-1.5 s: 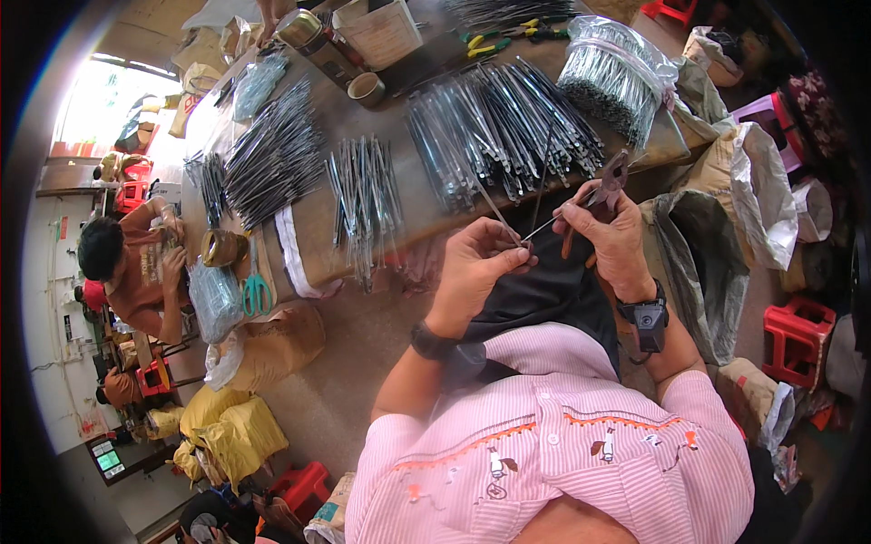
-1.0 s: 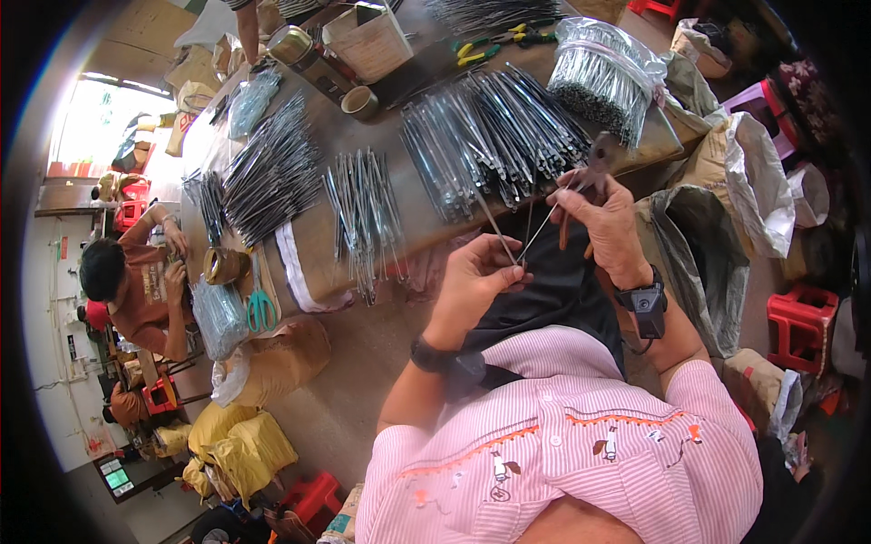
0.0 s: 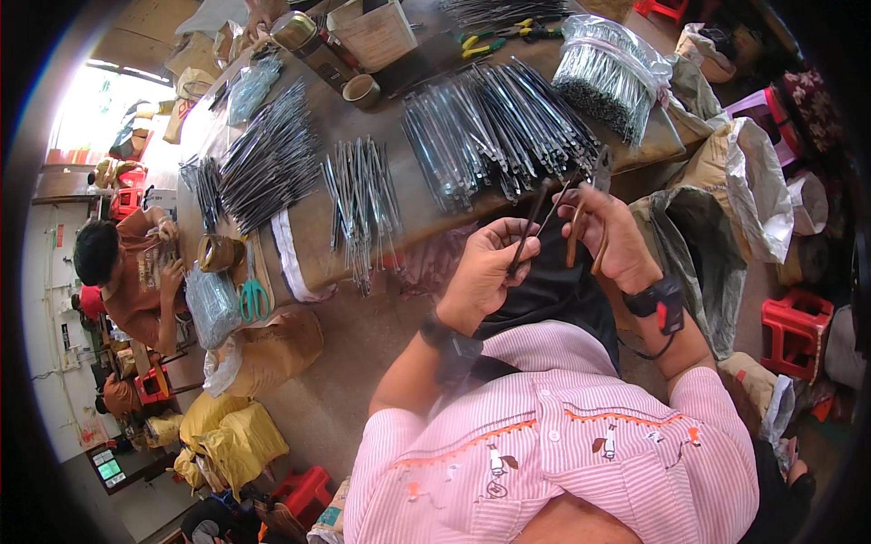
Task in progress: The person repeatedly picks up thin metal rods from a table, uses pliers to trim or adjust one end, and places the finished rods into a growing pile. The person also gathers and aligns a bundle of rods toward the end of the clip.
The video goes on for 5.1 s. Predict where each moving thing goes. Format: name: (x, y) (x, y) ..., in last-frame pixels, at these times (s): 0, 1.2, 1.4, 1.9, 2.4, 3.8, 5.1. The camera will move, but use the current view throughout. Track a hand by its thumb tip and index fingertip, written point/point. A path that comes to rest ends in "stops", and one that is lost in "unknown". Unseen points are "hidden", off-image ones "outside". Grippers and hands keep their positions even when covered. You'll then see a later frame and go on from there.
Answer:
pliers with brown handles: (593, 204) (566, 236) (563, 229) (531, 210) (560, 210) (644, 169) (655, 175)
hinged metal rib: (528, 231) (579, 257) (573, 235) (371, 165) (333, 194) hidden hidden
thin metal rod: (547, 219) (539, 217) (531, 213) (362, 183) (332, 198) hidden hidden
hinged metal rib: hidden hidden hidden hidden hidden (416, 183) (439, 182)
left hand: (535, 238)/(532, 230) (525, 234)/(528, 223) (529, 229)/(522, 215) (372, 208)/(366, 204) (347, 204)/(334, 204) (419, 201)/(416, 198) (469, 245)/(465, 228)
right hand: (587, 185)/(567, 195) (581, 258)/(581, 249) (577, 252)/(576, 244) (544, 245)/(528, 225) (564, 240)/(542, 223) (639, 164)/(631, 161) (643, 157)/(637, 162)

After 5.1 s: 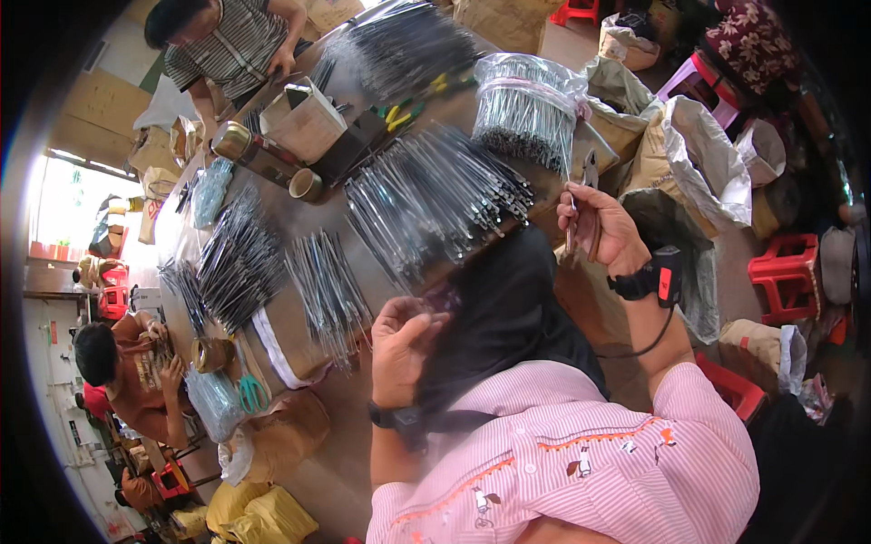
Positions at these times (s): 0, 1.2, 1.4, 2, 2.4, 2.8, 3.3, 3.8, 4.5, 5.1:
pliers with brown handles: (587, 199) (531, 226) (524, 233) (514, 245) (534, 259) (522, 276) (518, 282) (518, 275) (500, 266) (515, 271)
hinged metal rib: (385, 265) (440, 289) (463, 279) (464, 292) (504, 292) (543, 313) (540, 300) (518, 267) (302, 285) hidden
thin metal rod: (569, 190) (501, 248) (497, 276) (495, 282) (487, 276) (494, 276) (489, 273) (477, 280) (301, 289) hidden
left hand: (425, 316)/(418, 302) (471, 312)/(464, 300) (488, 323)/(483, 301) (483, 293)/(482, 294) (480, 297)/(480, 285) (479, 299)/(484, 282) (478, 295)/(479, 278) (487, 299)/(464, 276) (326, 297)/(316, 301) (385, 279)/(372, 274)
right hand: (571, 185)/(567, 192) (501, 242)/(500, 226) (503, 252)/(495, 236) (493, 273)/(491, 262) (532, 239)/(510, 253) (540, 321)/(508, 285) (544, 301)/(513, 271) (534, 293)/(524, 281) (517, 295)/(497, 281) (528, 298)/(507, 284)

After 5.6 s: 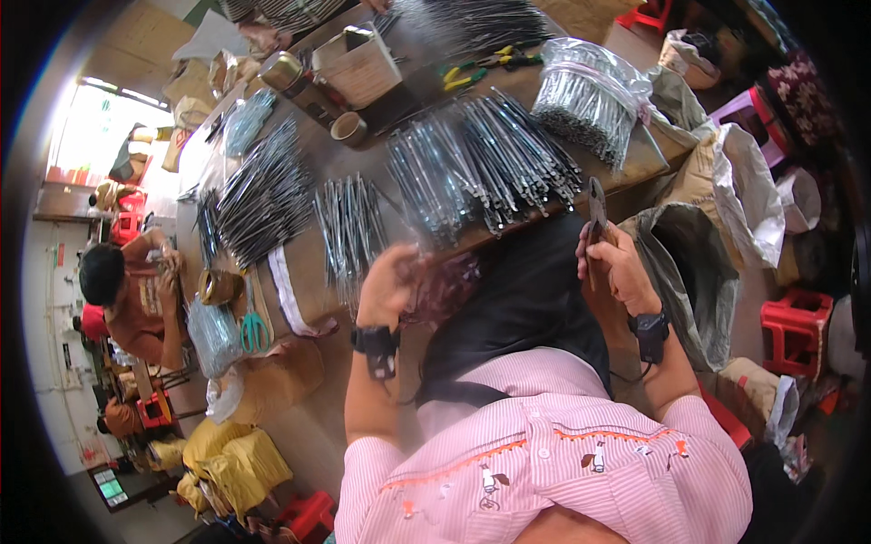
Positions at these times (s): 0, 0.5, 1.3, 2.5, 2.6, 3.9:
pliers with brown handles: (596, 220) (643, 192) (640, 186) (585, 225) (594, 226) (598, 225)
hinged metal rib: (401, 226) (407, 245) (405, 244) (491, 238) (488, 244) (515, 245)
thin metal rod: hidden hidden (627, 154) (551, 247) (554, 247) (552, 264)
left hand: (410, 247)/(408, 248) (425, 295)/(424, 276) (426, 293)/(420, 276) (522, 286)/(515, 275) (519, 285)/(511, 275) (535, 308)/(538, 285)
right hand: (593, 245)/(584, 236) (635, 186)/(632, 178) (632, 156)/(628, 156) (554, 242)/(558, 234) (560, 241)/(563, 234) (569, 235)/(563, 223)

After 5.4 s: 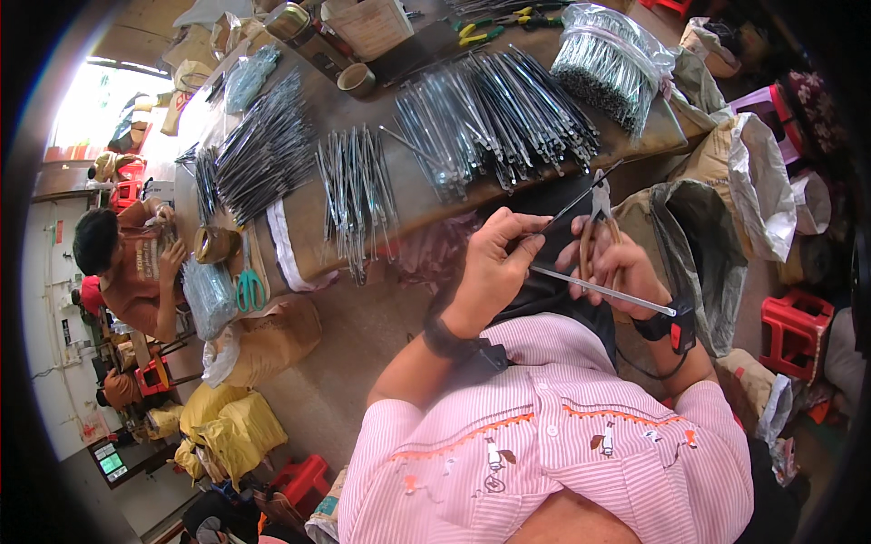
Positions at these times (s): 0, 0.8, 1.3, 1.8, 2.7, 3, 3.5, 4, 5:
pliers with brown handles: (600, 220) (569, 231) (576, 228) (570, 208) (570, 217) (620, 191) (662, 161) (657, 101) (655, 123)
hinged metal rib: (599, 290) (592, 266) (586, 212) (365, 174) hidden hidden hidden hidden hidden
thin metal rod: (559, 215) (545, 211) (538, 221) (358, 181) hidden hidden hidden hidden hidden
hinged metal rib: (404, 141) (404, 141) (404, 141) (404, 141) (413, 150) (401, 157) (393, 159) (403, 157) (437, 172)
left hand: (538, 239)/(546, 222) (529, 235)/(533, 221) (554, 252)/(531, 208) (367, 197)/(359, 186) (430, 162)/(428, 171) (398, 171)/(406, 164) (392, 210)/(398, 186) (404, 216)/(407, 196) (432, 222)/(437, 205)
right hand: (607, 265)/(577, 233) (581, 256)/(573, 232) (583, 247)/(580, 237) (574, 240)/(560, 220) (571, 249)/(557, 236) (613, 221)/(604, 216) (656, 157)/(652, 150) (644, 112)/(654, 108) (646, 100)/(639, 101)

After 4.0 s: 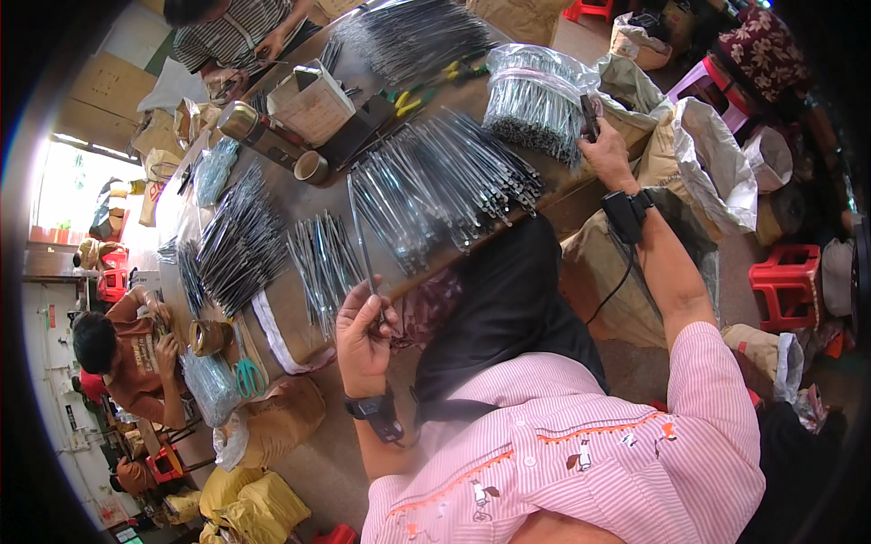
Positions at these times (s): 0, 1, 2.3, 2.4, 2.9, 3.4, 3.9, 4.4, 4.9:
pliers with brown handles: (591, 122) (591, 146) (539, 231) (542, 234) (542, 224) (552, 223) (560, 225) (547, 226) (542, 235)
hinged metal rib: (361, 245) (393, 252) (445, 263) (446, 269) (440, 271) (469, 263) (469, 264) (476, 275) (513, 287)
thin metal rod: hidden (581, 138) (513, 256) (514, 258) (509, 254) (515, 271) (516, 272) (511, 276) (508, 273)
left hand: (373, 296)/(373, 276) (399, 297)/(401, 280) (490, 297)/(481, 286) (487, 296)/(479, 285) (482, 300)/(478, 284) (504, 319)/(507, 292) (504, 315)/(508, 291) (502, 306)/(506, 290) (497, 289)/(489, 287)
right hand: (580, 137)/(589, 130) (578, 126)/(572, 129) (509, 259)/(512, 243) (509, 261)/(514, 248) (509, 248)/(511, 221) (525, 241)/(523, 230) (532, 241)/(526, 232) (519, 253)/(516, 239) (517, 261)/(513, 255)

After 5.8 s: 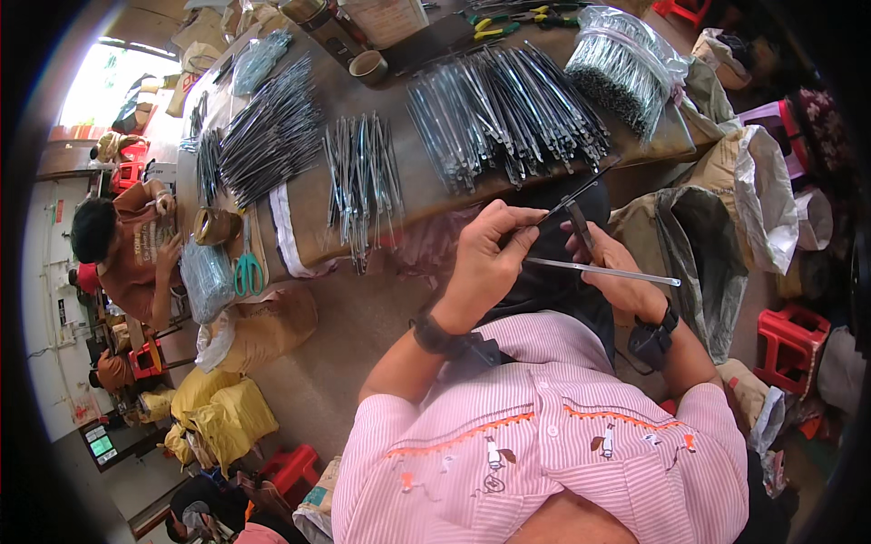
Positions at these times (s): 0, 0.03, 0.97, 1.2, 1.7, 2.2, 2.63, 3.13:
pliers with brown handles: (581, 228) (580, 227) (573, 227) (572, 217) (642, 165) (687, 139) (670, 121) (669, 115)
hinged metal rib: (599, 269) (599, 269) (602, 228) (541, 191) (334, 164) (331, 174) hidden hidden
thin metal rod: (555, 211) (555, 211) (540, 210) (525, 201) (332, 168) (327, 176) hidden hidden
left hand: (532, 232)/(542, 216) (532, 231)/(543, 215) (534, 233)/(532, 208) (510, 229)/(507, 204) (342, 189)/(336, 187) (334, 193)/(324, 188) (336, 191)/(328, 184) (370, 213)/(361, 209)
right hand: (585, 272)/(567, 229) (586, 268)/(568, 225) (586, 250)/(579, 232) (573, 243)/(563, 216) (632, 199)/(634, 173) (679, 150)/(693, 144) (662, 140)/(676, 132) (660, 119)/(662, 131)

